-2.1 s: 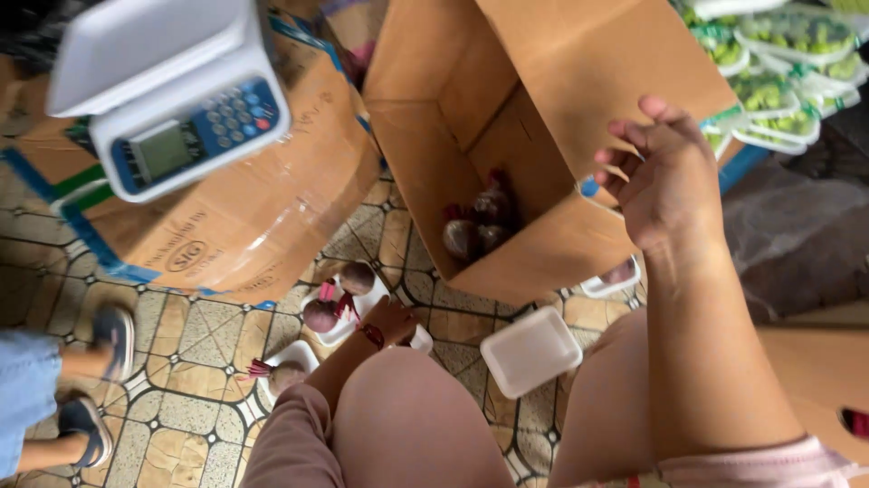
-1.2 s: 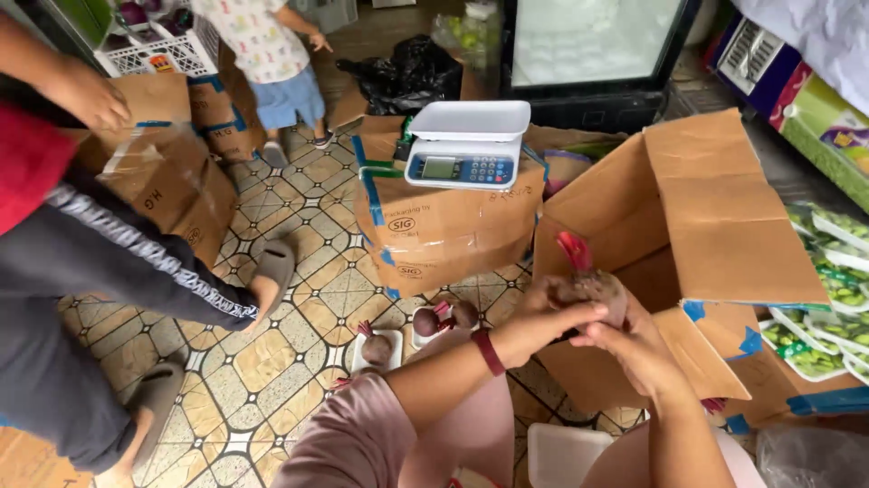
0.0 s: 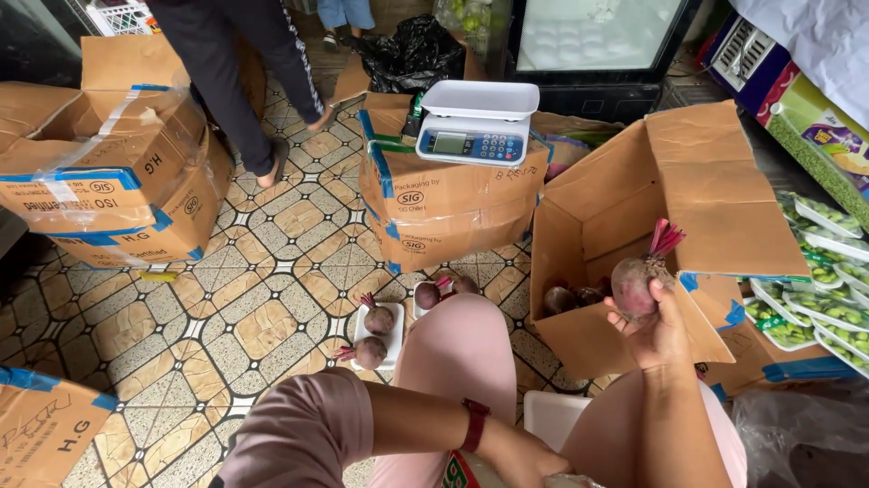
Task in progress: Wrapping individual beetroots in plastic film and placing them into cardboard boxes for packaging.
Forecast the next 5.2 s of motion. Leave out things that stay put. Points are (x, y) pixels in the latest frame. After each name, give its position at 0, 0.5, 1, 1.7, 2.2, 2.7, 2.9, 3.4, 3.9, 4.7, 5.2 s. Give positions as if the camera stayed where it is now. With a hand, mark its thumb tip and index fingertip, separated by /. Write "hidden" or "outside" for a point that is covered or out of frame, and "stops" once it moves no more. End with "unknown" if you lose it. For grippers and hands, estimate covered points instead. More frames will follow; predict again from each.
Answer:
large beetroot with red stalks: (639, 283) (641, 286) (638, 288) (639, 290) (609, 311) (593, 430) (586, 449) (582, 459) (582, 465) (587, 461) outside
roll of Bliss cling film: (509, 476) (514, 485) (519, 485) (534, 486) outside outside outside outside stops
left hand: outside/(554, 482) outside/(579, 483) outside outside/(549, 475) (594, 455)/(591, 458) (618, 424)/(606, 440) (625, 425)/(616, 444) (601, 419)/(592, 420) (595, 425)/(588, 421) (591, 420)/(597, 430) (598, 455)/(611, 434)
right hand: (657, 285)/(640, 275) (659, 287)/(642, 278) (657, 287)/(639, 280) (657, 287)/(639, 279) (625, 328)/(598, 307) (615, 453)/(605, 407) (621, 466)/(595, 432) outside/(590, 433) outside/(613, 470) (642, 455)/(637, 477) (619, 411)/(612, 428)

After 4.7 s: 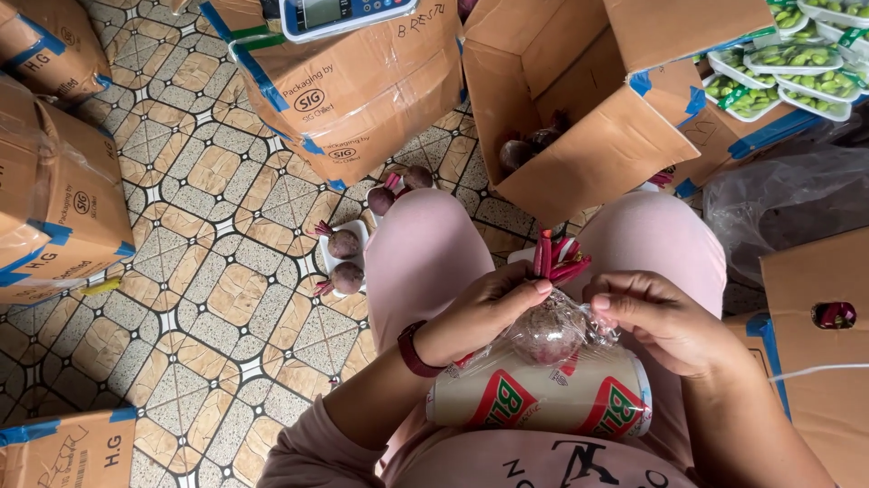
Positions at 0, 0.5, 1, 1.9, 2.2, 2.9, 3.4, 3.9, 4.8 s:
large beetroot with red stalks: (549, 327) (557, 352) (557, 355) (548, 328) (557, 302) (592, 222) (591, 208) (585, 211) (620, 286)
left hand: (541, 288)/(551, 294) (551, 323)/(561, 296) (553, 342)/(550, 320) (537, 312)/(518, 296) (509, 345)/(509, 302) (513, 230)/(523, 266) (503, 173)/(510, 179) (538, 149)/(542, 153) outside
right hand: (599, 301)/(599, 322) (569, 267)/(568, 285) (528, 288)/(518, 295) (552, 379)/(543, 290) (566, 355)/(555, 268) (589, 279)/(605, 186) (585, 267)/(593, 173) (580, 270)/(578, 176) (620, 295)/(586, 195)

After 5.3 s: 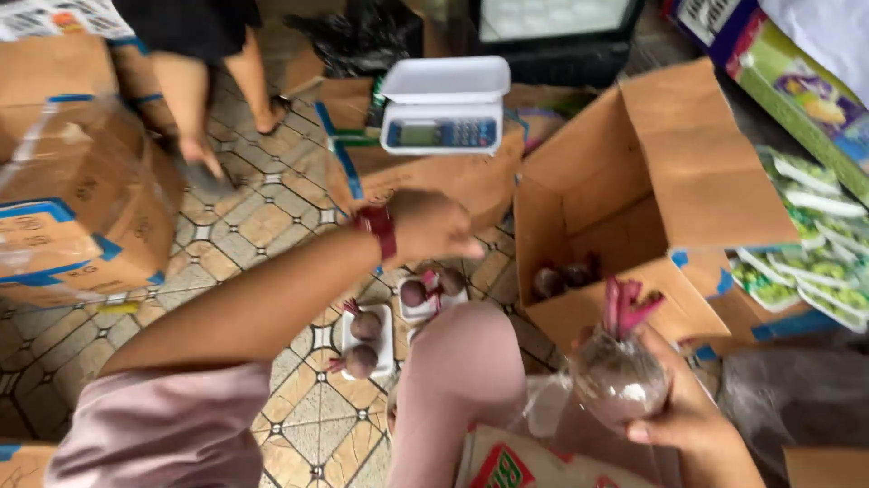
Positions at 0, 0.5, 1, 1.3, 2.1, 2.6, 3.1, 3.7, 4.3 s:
large beetroot with red stalks: (619, 380) (638, 389) (645, 402) (643, 412) (640, 403) (635, 378) (622, 352) (618, 342) (642, 376)
roll of Bliss cling film: (557, 466) (557, 466) (557, 466) (557, 466) (557, 466) (557, 466) (557, 466) outside (602, 437)
left hand: (474, 252)/(447, 248) (637, 382)/(607, 350) (635, 359)/(626, 356) (630, 364)/(629, 369) (595, 359)/(630, 350) (647, 452)/(624, 324) (639, 399)/(616, 336) (639, 394)/(617, 328) (652, 434)/(642, 365)
right hand: (633, 436)/(600, 327) (616, 447)/(640, 352) (618, 450)/(662, 367) (626, 469)/(664, 378) (654, 446)/(624, 368) (640, 391)/(613, 364) (697, 369)/(630, 376) (654, 452)/(643, 394) (679, 401)/(703, 372)

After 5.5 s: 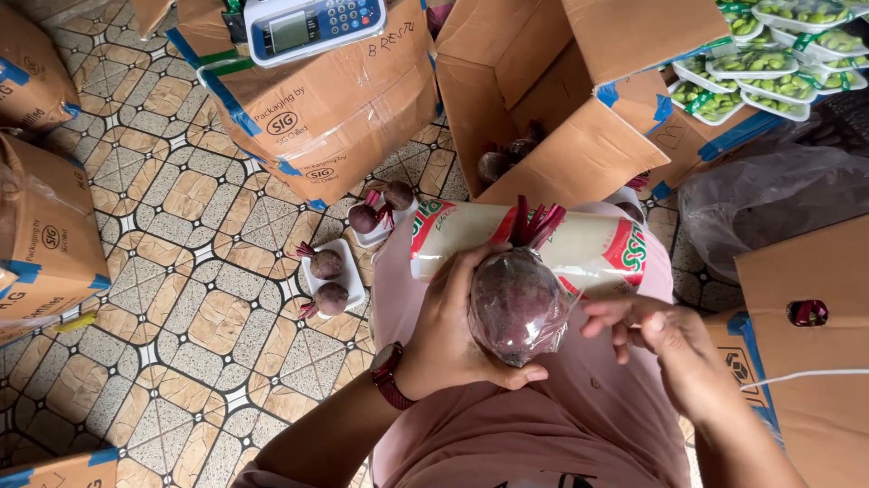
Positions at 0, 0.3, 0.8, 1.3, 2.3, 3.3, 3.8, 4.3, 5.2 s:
large beetroot with red stalks: (517, 302) (525, 309) (541, 324) (548, 322) (552, 308) (546, 284) (534, 292) (526, 294) (523, 238)
utility knife: hidden hidden hidden hidden hidden hidden outside outside (656, 287)
left hand: (541, 373)/(503, 248) (551, 378)/(509, 253) (566, 385)/(520, 267) (477, 285)/(559, 312) (481, 284)/(484, 294) (550, 306)/(522, 241) (541, 296)/(535, 244) (513, 283)/(527, 241) (491, 201)/(525, 201)
right hand: (655, 315)/(591, 317) (641, 282)/(528, 301) (568, 326)/(547, 274) (578, 328)/(559, 273) (593, 309)/(568, 260) (580, 292)/(556, 251) (639, 289)/(614, 285) outside (694, 338)/(671, 289)

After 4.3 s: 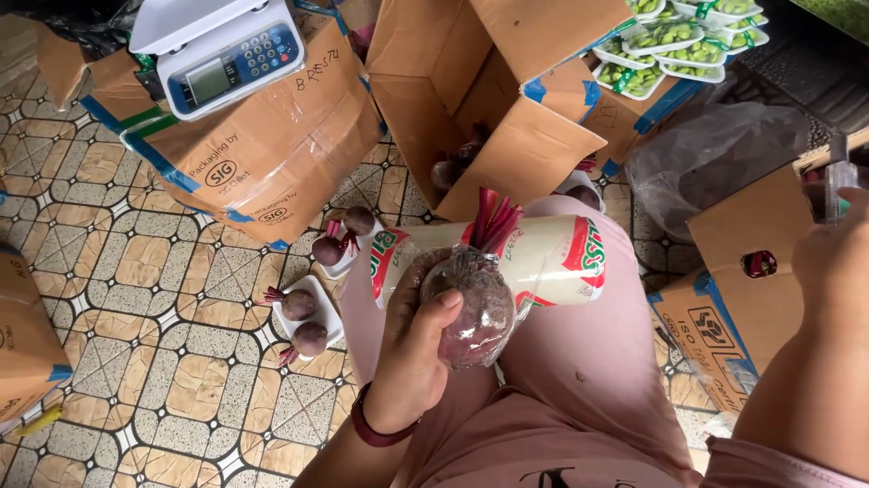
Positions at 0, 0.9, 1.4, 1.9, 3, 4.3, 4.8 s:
large beetroot with red stalks: (468, 306) (457, 251) (462, 253) (447, 241) (439, 256) (303, 162) (398, 230)
roll of Bliss cling film: (489, 263) (489, 263) (489, 263) (489, 263) (494, 278) (418, 442) (452, 381)
utility knife: (842, 192) (584, 277) (548, 239) (592, 213) hidden hidden hidden
left hand: (452, 299)/(461, 253) (416, 222)/(452, 214) (430, 232)/(446, 224) (406, 221)/(426, 211) (394, 221)/(459, 212) (187, 159)/(257, 52) (381, 245)/(383, 177)
right hand: (835, 234)/(844, 191) (635, 316)/(604, 273) (579, 267)/(569, 231) (648, 242)/(629, 212) (522, 281)/(535, 255) (458, 418)/(396, 396) (475, 145)/(426, 195)

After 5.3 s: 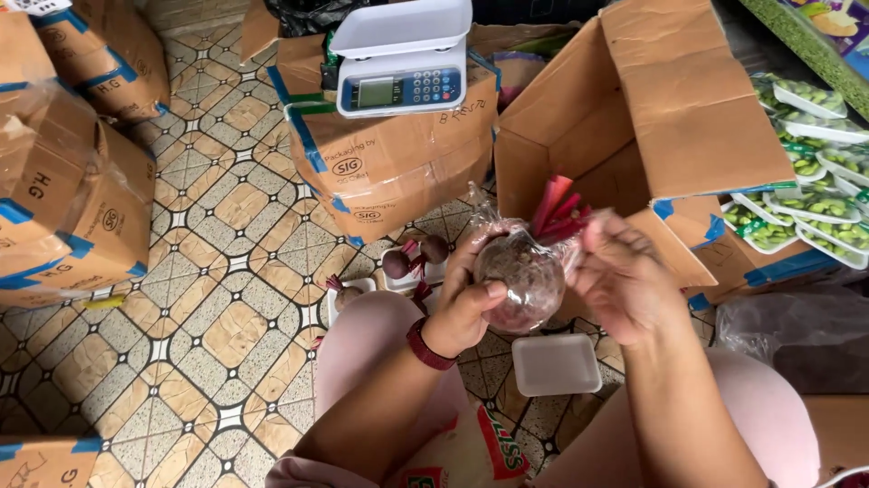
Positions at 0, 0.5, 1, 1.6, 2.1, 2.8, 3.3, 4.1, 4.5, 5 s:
large beetroot with red stalks: (519, 279) (542, 254) (544, 243) (536, 229) (508, 232) (502, 227) (508, 222) (490, 210) (522, 219) (537, 215)
left hand: (509, 293)/(517, 226) (532, 258)/(536, 211) (573, 265)/(541, 204) (534, 232)/(519, 198) (485, 225)/(495, 197) (486, 218)/(482, 203) (521, 235)/(491, 192) (497, 219)/(461, 180) (531, 242)/(500, 187) (484, 210)/(498, 198)
right hand: (597, 225)/(590, 233) (633, 235)/(640, 237) (564, 232)/(566, 242) (491, 255)/(513, 223) (553, 264)/(556, 262) (544, 255)/(538, 259) (555, 245)/(547, 254) (566, 229)/(568, 172) (525, 222)/(543, 191) (514, 217)/(551, 180)

